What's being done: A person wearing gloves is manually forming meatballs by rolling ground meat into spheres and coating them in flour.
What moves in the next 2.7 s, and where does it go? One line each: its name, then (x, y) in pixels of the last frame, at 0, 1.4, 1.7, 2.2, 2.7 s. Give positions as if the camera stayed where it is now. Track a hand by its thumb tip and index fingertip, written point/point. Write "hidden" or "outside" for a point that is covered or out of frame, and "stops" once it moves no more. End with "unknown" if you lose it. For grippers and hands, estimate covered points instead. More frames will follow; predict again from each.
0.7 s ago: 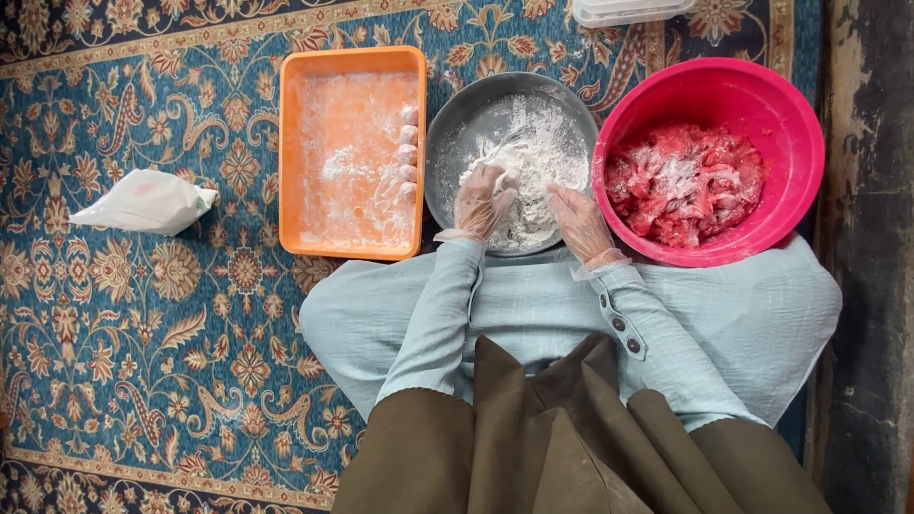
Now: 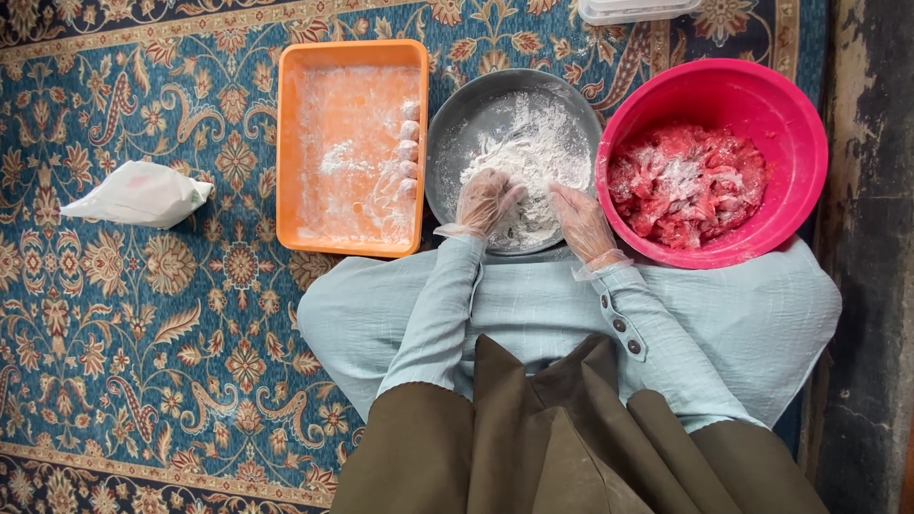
flour-coated meatball: (510, 187) (498, 182) (494, 181) (487, 181) (404, 131)
left hand: (522, 190)/(504, 190) (509, 187)/(503, 183) (510, 191)/(503, 185) (493, 168)/(492, 164) (412, 127)/(405, 115)

